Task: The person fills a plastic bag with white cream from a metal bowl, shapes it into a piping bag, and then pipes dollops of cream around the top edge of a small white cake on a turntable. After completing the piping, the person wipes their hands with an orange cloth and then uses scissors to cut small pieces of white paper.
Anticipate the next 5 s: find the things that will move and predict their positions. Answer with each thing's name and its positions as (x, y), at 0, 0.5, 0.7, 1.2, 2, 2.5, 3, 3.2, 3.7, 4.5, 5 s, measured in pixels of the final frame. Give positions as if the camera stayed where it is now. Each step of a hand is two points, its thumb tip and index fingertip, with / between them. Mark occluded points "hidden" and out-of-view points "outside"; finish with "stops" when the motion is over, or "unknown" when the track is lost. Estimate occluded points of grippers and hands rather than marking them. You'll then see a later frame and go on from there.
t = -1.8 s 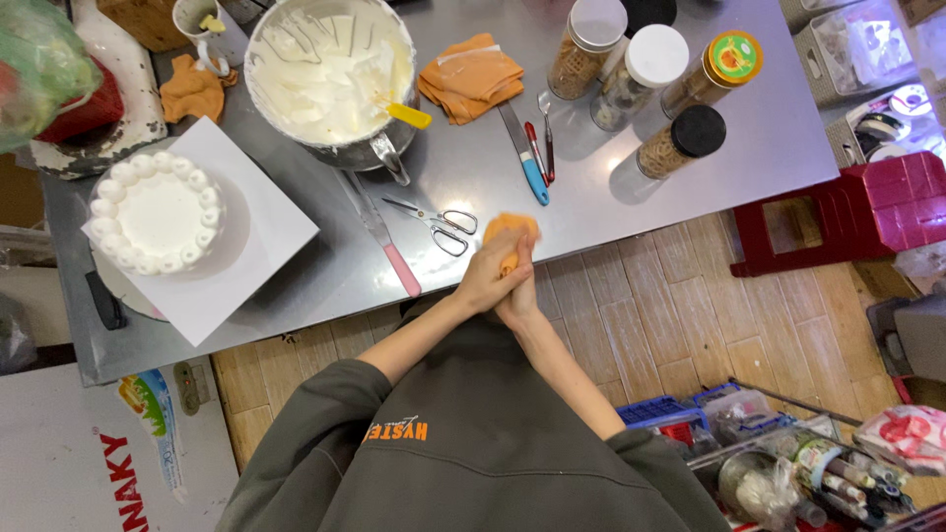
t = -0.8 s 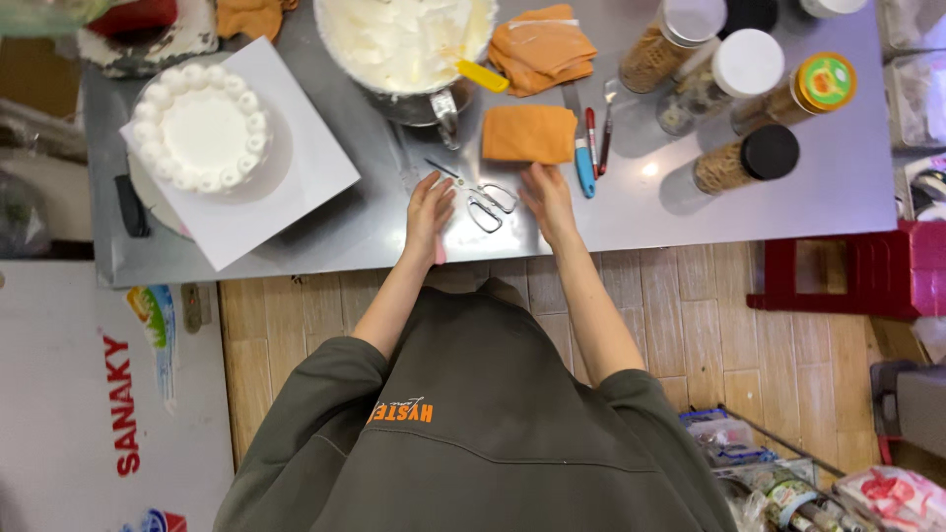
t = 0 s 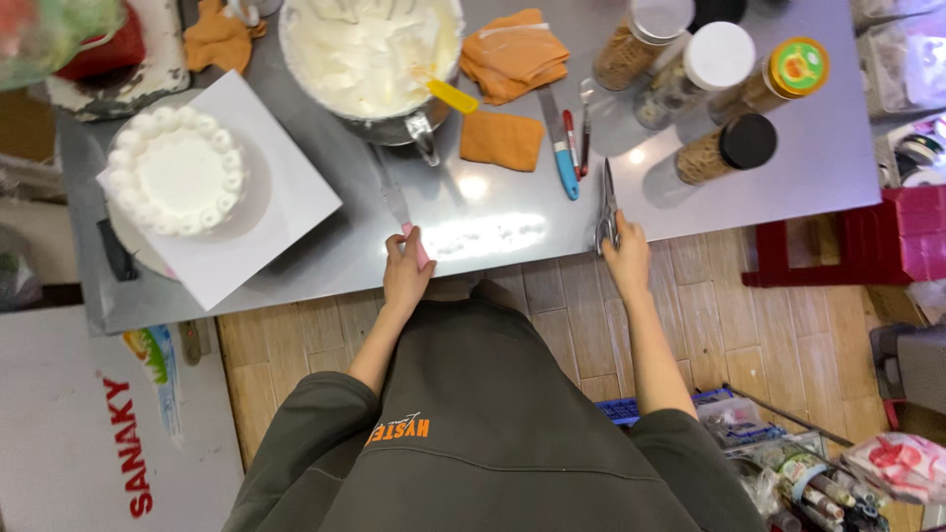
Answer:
pink-handled icing spatula: (401, 211) (403, 207) (398, 212) (386, 205) (380, 221) (380, 221) (380, 221) (380, 221) hidden hidden hidden
blue-handled knife: (560, 146) (560, 143) (574, 140) (537, 195) (537, 195) (537, 195) (537, 195) (537, 195) hidden hidden hidden
small red cutter: (571, 139) (573, 137) (587, 137) (543, 186) (543, 186) (543, 186) (543, 186) (543, 186) hidden hidden hidden
small fork with dark red handle: (585, 129) (589, 132) (594, 132) (606, 167) hidden hidden hidden hidden hidden hidden hidden
metal bowl of cream with yellow spatula: (371, 55) (371, 55) (371, 55) (371, 55) (414, 38) (425, 72) (462, 198) (322, 66) outside outside outside
white piped cake on a square board: (177, 171) (177, 171) (177, 171) (177, 171) (177, 171) (185, 203) (124, 253) (124, 253) (124, 253) hidden hidden
left hand: (435, 266)/(417, 229) (428, 263)/(414, 227) (425, 265)/(411, 230) (421, 260)/(406, 225) (414, 289)/(397, 259) (299, 286)/(316, 275) (272, 321)/(296, 317) (269, 368)/(288, 357) outside outside outside
right hand: (599, 242)/(614, 210) (546, 186)/(551, 154) (570, 184)/(568, 146) (508, 202)/(519, 164) (460, 108)/(456, 123) (468, 151)/(472, 147) (559, 233)/(556, 223) (452, 105)/(451, 97) outside outside outside

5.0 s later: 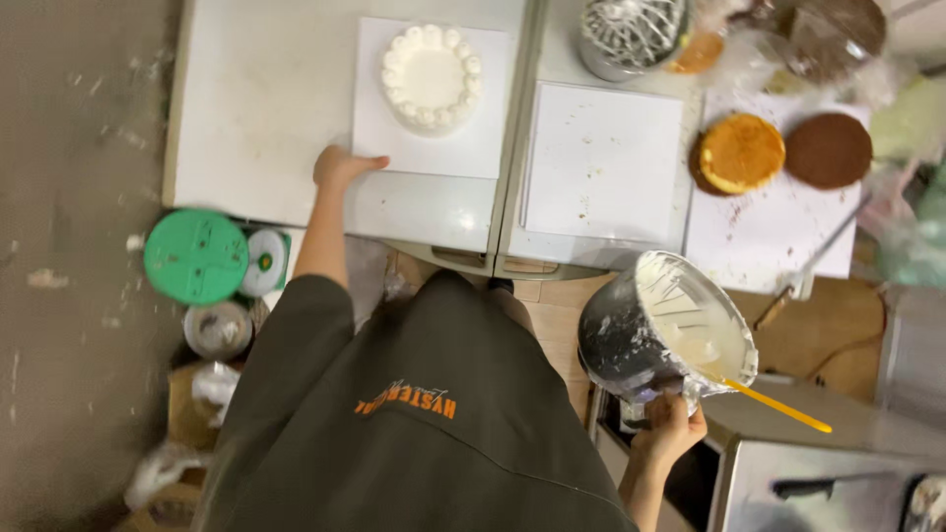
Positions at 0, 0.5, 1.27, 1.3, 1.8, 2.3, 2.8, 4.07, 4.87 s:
metal bowl of cream with yellow spatula: (665, 330) (625, 398) (632, 425) (630, 422) (609, 403) (207, 380) (192, 107) (176, 81) hidden
white piped cake on a square board: (432, 78) (415, 111) (576, 120) (569, 119) (554, 158) stops
white chest freezer lid: (340, 111) (340, 111) (340, 111) (340, 111) (258, 107) (297, 9) outside outside (358, 153)
left hand: (386, 162)/(349, 161) (369, 201)/(358, 173) (491, 188)/(478, 172) (483, 188)/(470, 173) (428, 253)/(413, 235) unknown
right hand: (670, 392)/(669, 409) (639, 451)/(634, 474) (630, 465)/(629, 483) (630, 462)/(629, 481) (623, 429)/(629, 455) (458, 318)/(451, 324) (241, 120)/(248, 123) (554, 277)/(553, 265) (575, 319)/(568, 308)

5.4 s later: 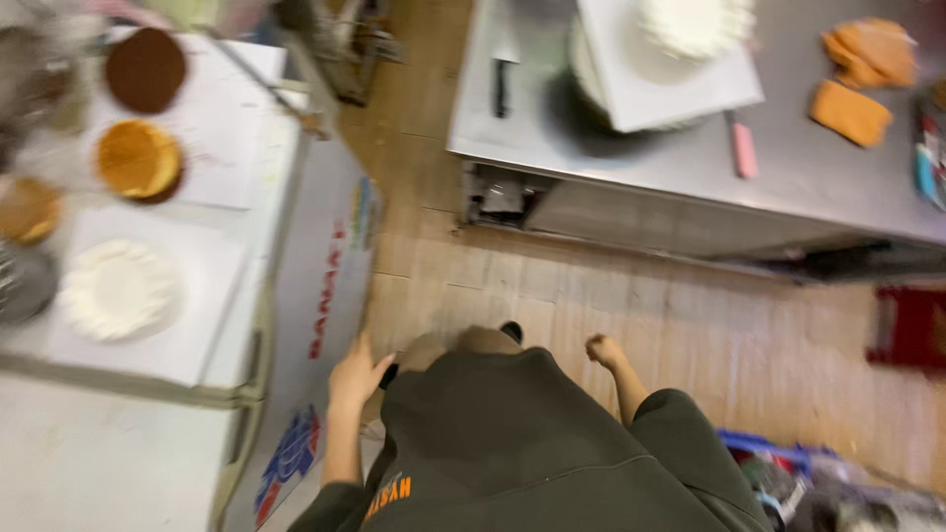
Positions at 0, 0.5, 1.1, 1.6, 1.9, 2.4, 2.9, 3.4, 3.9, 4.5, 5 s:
translucent plastic jar: hidden hidden hidden hidden outside outside (900, 301) stops
stack of white paper slips: hidden hidden hidden hidden (944, 118) (944, 118) (944, 118) (907, 121) (920, 134) outside outside
left hand: (392, 358)/(362, 334) (568, 398)/(572, 359) (569, 431)/(574, 396) (680, 338)/(681, 312) (781, 268)/(785, 248) (908, 180)/(926, 148) (865, 161)/(864, 151) (855, 148)/(856, 141) (846, 149)/(845, 144) outside/(944, 231) (928, 307)/outside
right hand: (569, 329)/(568, 332) (646, 428)/(625, 438) (628, 445)/(625, 431) (902, 282)/outside outside outside outside (882, 138)/(928, 122) (903, 150)/(903, 141) outside outside/(929, 215)

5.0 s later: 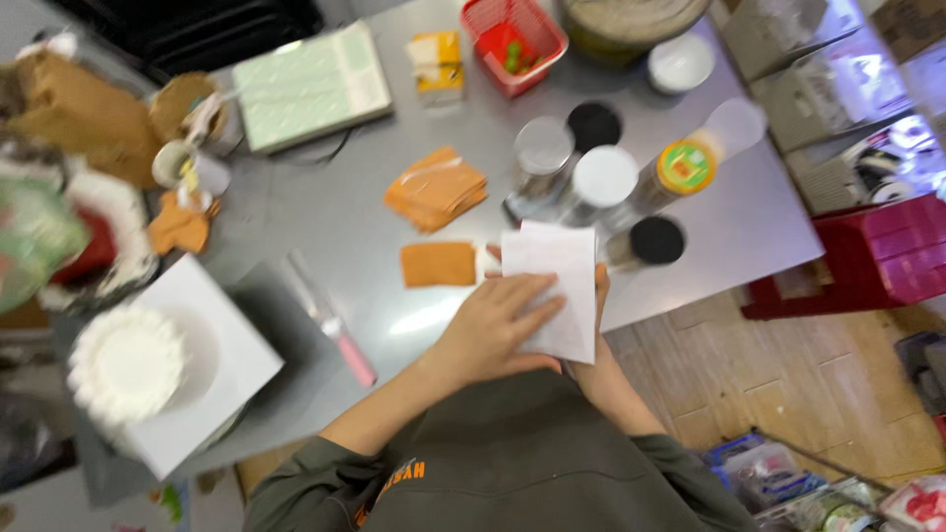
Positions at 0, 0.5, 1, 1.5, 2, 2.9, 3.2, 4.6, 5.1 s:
stack of white paper slips: (551, 290) (454, 274) (437, 258) (419, 260) (428, 261) (428, 267) (422, 269) (398, 280) (416, 301)
single white paper slip: hidden hidden hidden hidden hidden hidden hidden (513, 233) (496, 221)
left hand: (548, 346)/(555, 289) (502, 306)/(500, 298) (487, 333)/(489, 300) (489, 312)/(503, 311) (488, 312)/(497, 306) (487, 313)/(500, 299) (486, 312)/(498, 297) (488, 293)/(487, 288) (516, 264)/(533, 239)
right hand: (602, 258)/(526, 225) (577, 226)/(491, 186) (570, 220)/(485, 177) (571, 219)/(487, 175) (571, 222)/(485, 180) (571, 223)/(490, 181) (572, 224)/(491, 182) (578, 220)/(495, 177) (572, 235)/(487, 185)

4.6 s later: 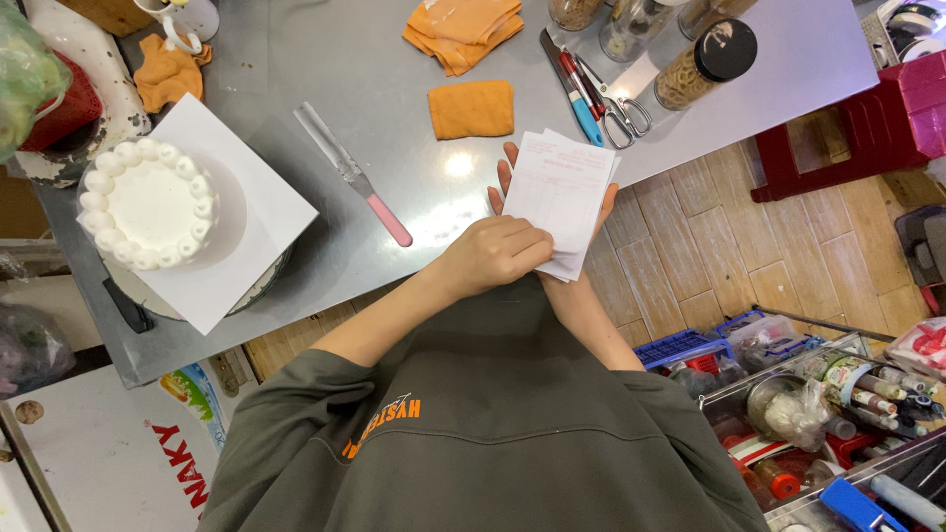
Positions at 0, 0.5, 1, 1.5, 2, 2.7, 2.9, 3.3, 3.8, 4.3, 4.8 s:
metal scissors: (613, 106) (613, 106) (613, 106) (613, 106) (613, 106) (613, 106) (546, 174) (586, 236) (444, 144) (566, 66) (572, 111)
stack of white paper slips: (559, 202) (560, 224) (646, 238) (791, 225) (922, 128) stops
single white paper slip: (559, 197) (549, 182) (423, 105) (464, 173) (533, 159) (438, 258) (389, 232) (405, 173) (490, 142) (525, 123) (528, 139)
left hand: (536, 254)/(537, 248) (565, 226)/(588, 200) (389, 126)/(392, 101) (461, 216)/(467, 215) (522, 223)/(540, 197) (419, 266)/(415, 265) (372, 247)/(370, 237) (386, 193)/(375, 182) (471, 162)/(454, 150) (505, 143)/(488, 132) (506, 155)/(488, 140)
right hand: (621, 185)/(538, 142) (616, 200)/(530, 149) (675, 245)/(649, 183) (813, 237)/(803, 218) (670, 235)/(652, 215) (557, 202)/(561, 182) (612, 194)/(622, 166) (631, 265)/(656, 225) (530, 238)/(530, 216) (556, 220)/(552, 200) (552, 218)/(548, 208)

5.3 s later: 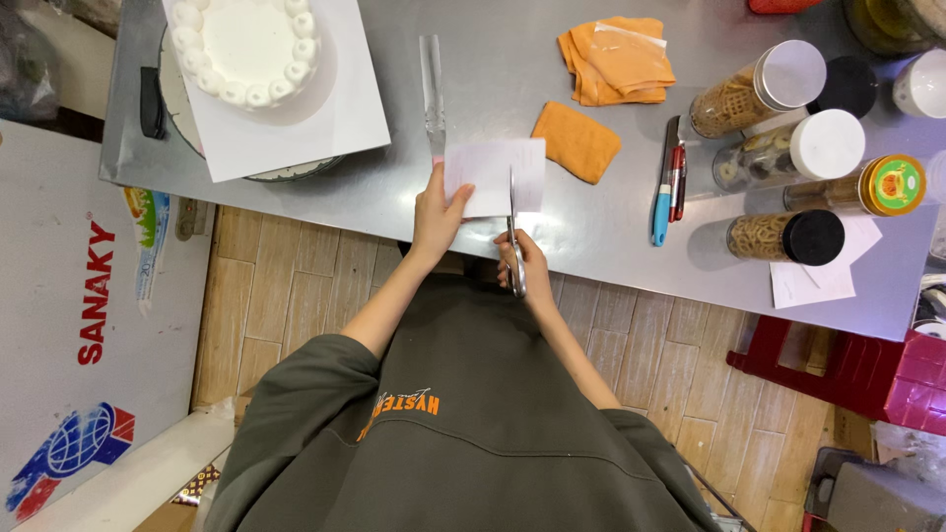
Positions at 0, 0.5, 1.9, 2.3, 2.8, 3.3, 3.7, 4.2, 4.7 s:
metal scissors: (513, 233) (511, 228) (495, 231) (491, 223) (484, 223) (579, 242) (586, 266) stops
single white paper slip: (494, 177) (487, 195) (494, 180) (493, 190) (482, 194) (499, 239) (541, 213) (543, 211) (429, 312)
left hand: (471, 184)/(457, 166) (475, 200)/(465, 183) (492, 184)/(485, 179) (492, 192)/(485, 189) (491, 198)/(486, 195) (501, 246)/(491, 219) (536, 222)/(536, 198) (536, 243)/(527, 194) (425, 298)/(428, 275)
right hand: (500, 240)/(497, 244) (507, 225)/(493, 239) (490, 237)/(493, 244) (488, 228)/(492, 238) (485, 218)/(491, 235) (606, 262)/(613, 238) (570, 226)/(557, 228) (568, 213)/(560, 232) (457, 281)/(445, 295)

